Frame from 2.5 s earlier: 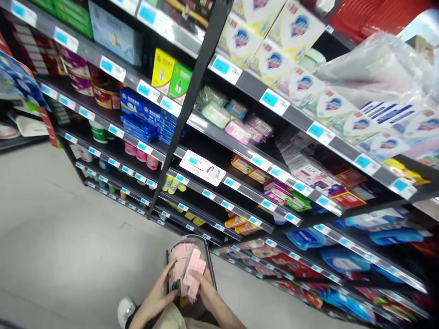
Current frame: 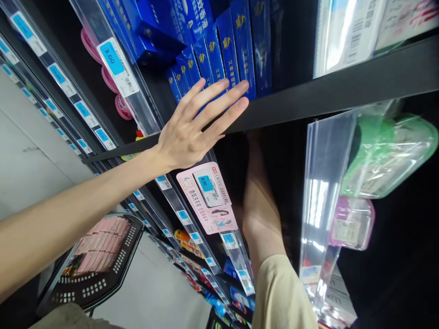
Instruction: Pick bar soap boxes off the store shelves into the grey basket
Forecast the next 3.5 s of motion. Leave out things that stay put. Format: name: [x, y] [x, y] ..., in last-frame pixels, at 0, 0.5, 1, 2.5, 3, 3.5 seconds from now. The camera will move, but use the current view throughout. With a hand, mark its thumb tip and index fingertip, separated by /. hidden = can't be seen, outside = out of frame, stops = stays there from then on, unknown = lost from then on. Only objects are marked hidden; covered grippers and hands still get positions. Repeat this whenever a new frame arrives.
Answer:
stack of pink soap boxes: hidden hidden hidden [90, 255] [93, 273] [148, 286]
left hand: [229, 139]/[241, 107] [215, 129]/[220, 101] outside/[140, 320] [52, 257]/[71, 236] [42, 270]/[57, 246] [149, 312]/[146, 274]

